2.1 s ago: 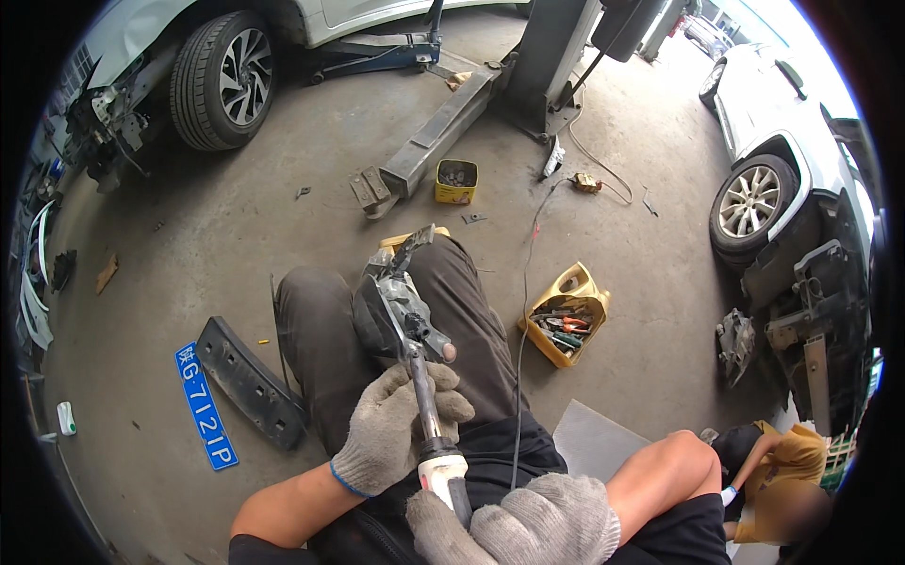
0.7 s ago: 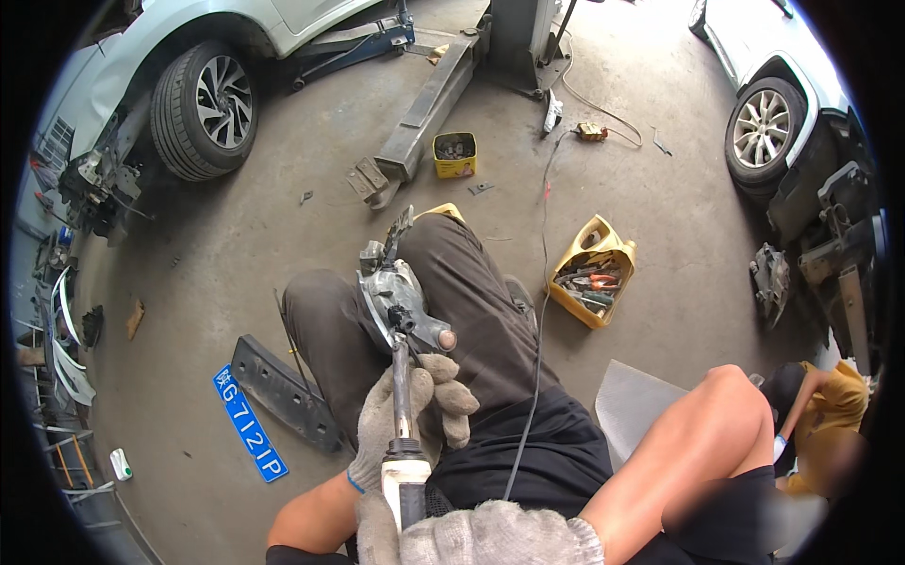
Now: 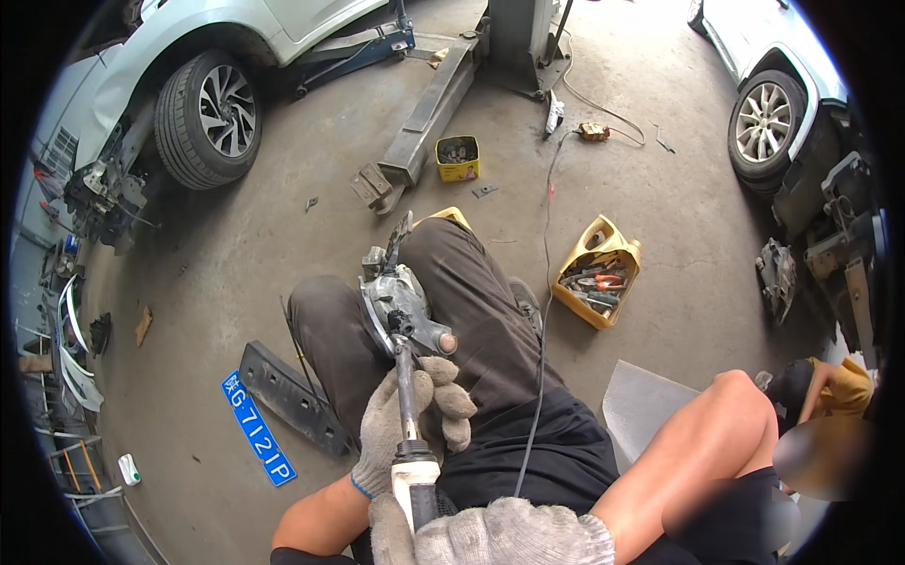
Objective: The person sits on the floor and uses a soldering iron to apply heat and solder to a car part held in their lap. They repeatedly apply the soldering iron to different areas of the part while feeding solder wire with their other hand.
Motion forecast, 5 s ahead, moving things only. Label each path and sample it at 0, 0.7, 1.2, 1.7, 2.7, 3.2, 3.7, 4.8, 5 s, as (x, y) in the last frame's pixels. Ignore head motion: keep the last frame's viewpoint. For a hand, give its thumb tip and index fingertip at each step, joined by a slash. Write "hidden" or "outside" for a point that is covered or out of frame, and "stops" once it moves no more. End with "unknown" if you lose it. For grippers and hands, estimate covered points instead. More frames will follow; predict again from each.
soldering iron with white and black handle: (413, 452) (413, 453) (415, 454) (416, 453) (429, 450) (454, 452) stops
long thin black welding rod: (420, 363) (424, 361) (424, 363) (426, 362) (421, 362) (445, 357) (450, 353) (429, 360) (429, 360)
left hand: (419, 378)/(445, 364) (427, 379)/(448, 345) (426, 378)/(448, 345) (425, 374)/(452, 351) (448, 379)/(467, 358) (450, 377)/(472, 366) (450, 372)/(474, 352) (429, 361)/(455, 364) (433, 363)/(456, 360)
right hand: (423, 546)/(407, 511) (409, 550)/(399, 515) (416, 553)/(402, 515) (409, 547)/(414, 527) (439, 524)/(431, 503) (502, 505)/(442, 503) (502, 505)/(448, 497) (498, 523)/(440, 507) (492, 518)/(440, 505)

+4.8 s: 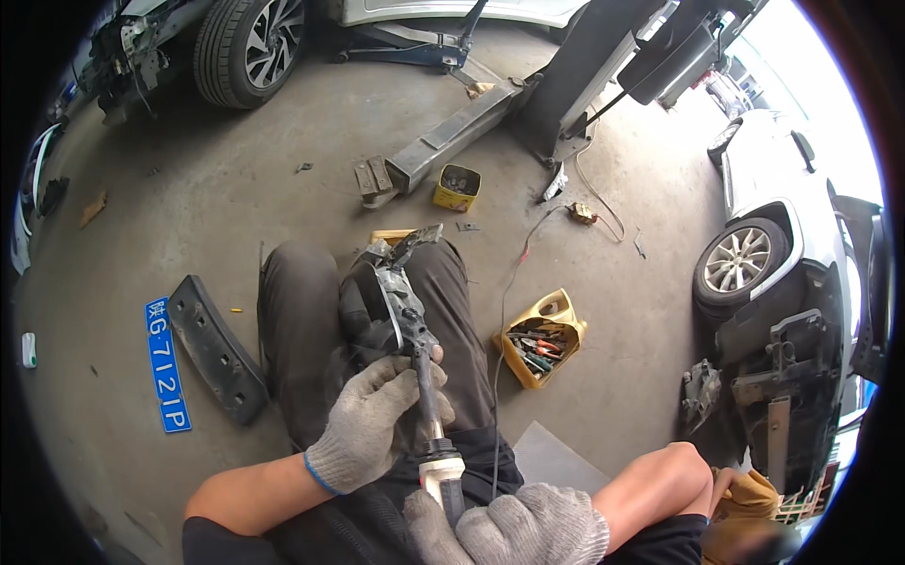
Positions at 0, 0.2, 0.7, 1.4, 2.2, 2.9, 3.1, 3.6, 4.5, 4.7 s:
soldering iron with white and black handle: (440, 449) (438, 448) (440, 450) (452, 456) (439, 448) (429, 450) (419, 451) (431, 449) (459, 449) (452, 446)
left hand: (415, 364)/(433, 373) (418, 367)/(435, 370) (424, 388)/(445, 389) (420, 390)/(444, 390) (417, 390)/(438, 394) (419, 390)/(439, 394) (419, 389)/(439, 393) (418, 393)/(439, 397) (418, 382)/(438, 382) (420, 380)/(439, 383)
right hand: (466, 526)/(428, 502) (460, 521)/(428, 500) (462, 516)/(430, 499) (485, 514)/(446, 506) (474, 505)/(440, 496) (454, 518)/(417, 493) (442, 528)/(402, 498) (457, 516)/(416, 493) (485, 510)/(465, 497) (488, 505)/(459, 495)

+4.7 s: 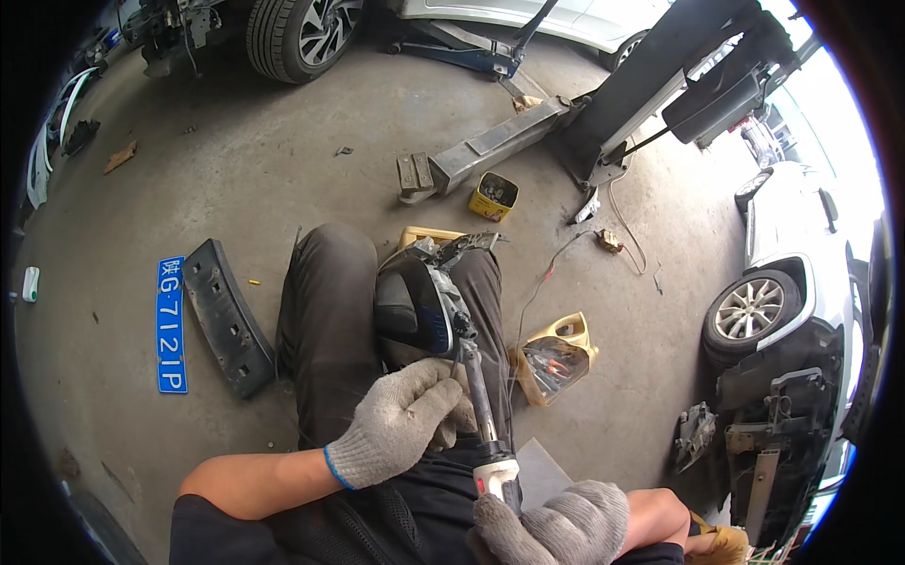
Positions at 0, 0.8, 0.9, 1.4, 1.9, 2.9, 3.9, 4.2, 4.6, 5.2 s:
soldering iron with white and black handle: (492, 452) (488, 454) (489, 456) (485, 455) (483, 456) (474, 459) (476, 455) (482, 456) (483, 454) (501, 463)
left hand: (456, 383)/(472, 388) (454, 384)/(472, 387) (455, 384)/(474, 386) (460, 383)/(475, 380) (463, 384)/(474, 392) (460, 385)/(476, 378) (457, 383)/(478, 372) (459, 383)/(481, 372) (459, 382)/(480, 376) (456, 390)/(477, 388)
right hand: (515, 512)/(497, 500) (514, 513)/(486, 502) (514, 514)/(486, 503) (519, 507)/(485, 497) (513, 508)/(478, 497) (499, 514)/(465, 499) (497, 513)/(462, 496) (510, 502)/(480, 496) (509, 504)/(477, 499) (517, 519)/(512, 507)

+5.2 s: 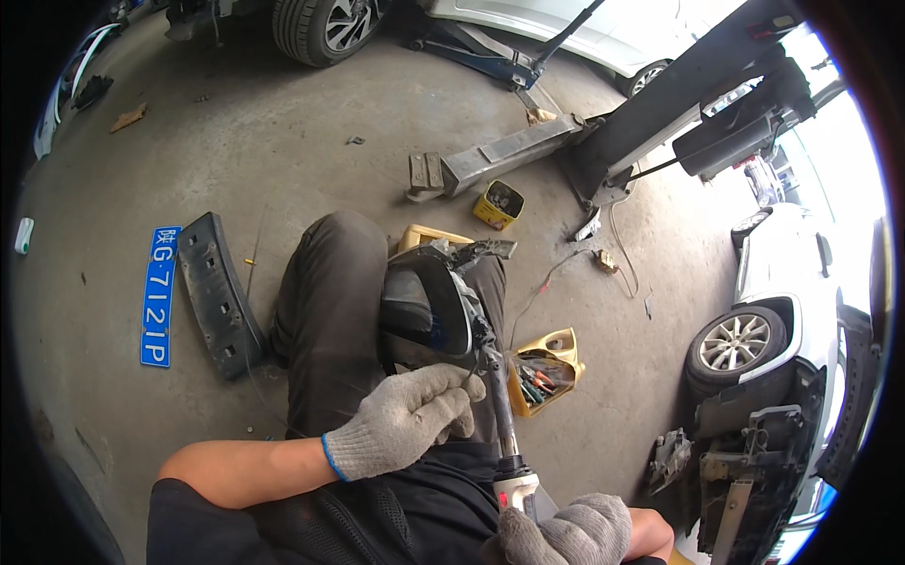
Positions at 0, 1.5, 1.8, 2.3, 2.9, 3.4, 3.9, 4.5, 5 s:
soldering iron with white and black handle: (512, 468) (486, 447) (493, 448) (524, 455) (510, 452) (596, 432) (643, 278) (528, 320) (485, 286)
long thin black welding rod: (468, 377) (363, 300) (364, 291) (356, 287) (348, 293) (385, 270) (409, 250) (414, 260) (414, 259)
left hand: (463, 393)/(481, 393) (356, 330)/(384, 330) (365, 310)/(376, 321) (357, 306)/(368, 315) (342, 317)/(371, 318) (377, 292)/(400, 299) (407, 266)/(426, 273) (411, 274)/(433, 279) (412, 274)/(432, 279)
right hand: (523, 524)/(523, 511) (513, 493)/(512, 492) (522, 500)/(517, 492) (547, 502)/(555, 495) (529, 507)/(530, 497) (595, 492)/(615, 473) (799, 232)/(743, 236) (726, 402)/(644, 381) (671, 277)/(582, 286)

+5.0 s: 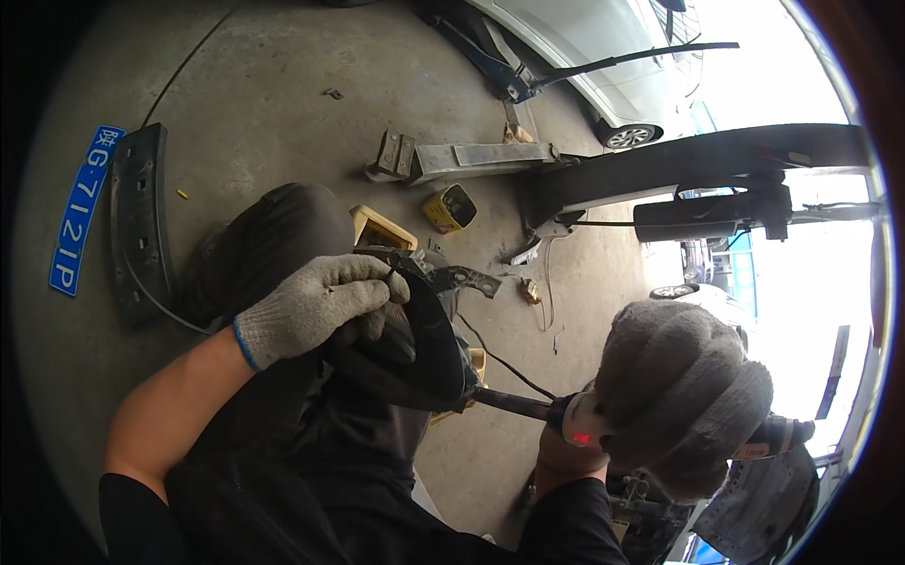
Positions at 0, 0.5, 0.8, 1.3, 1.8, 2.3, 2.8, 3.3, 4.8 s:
soldering iron with white and black handle: (563, 414) (554, 380) (584, 375) (545, 389) (563, 384) (580, 376) (594, 358) (587, 351) (590, 335)
right hand: (727, 468)/(680, 465) (735, 386)/(681, 392) (779, 351)/(736, 364) (753, 373)/(693, 398) (769, 345)/(707, 379) (777, 358)/(705, 355) (737, 295)/(723, 319) (718, 284)/(714, 304) (704, 287)/(698, 273)

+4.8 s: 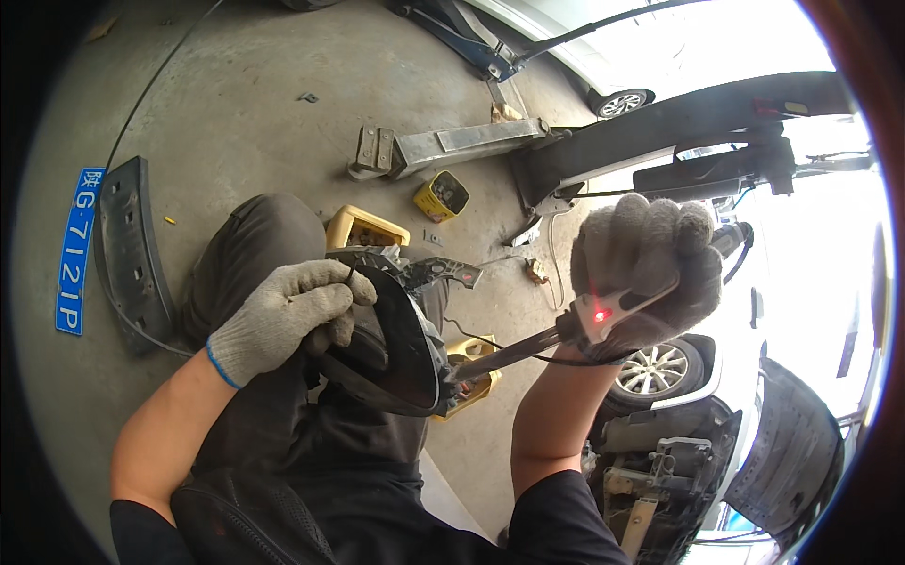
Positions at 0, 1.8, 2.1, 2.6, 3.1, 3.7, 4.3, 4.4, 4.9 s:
soldering iron with white and black handle: (573, 326) (582, 328) (613, 393) (571, 430) (569, 432) (545, 411) (569, 482) (552, 498) (519, 517)
right hand: (709, 257)/(699, 240) (681, 267)/(666, 263) (749, 372)/(726, 372) (730, 452)/(696, 468) (749, 453)/(713, 469) (750, 461)/(697, 437) (659, 548)/(651, 540) outside/(623, 561) outside

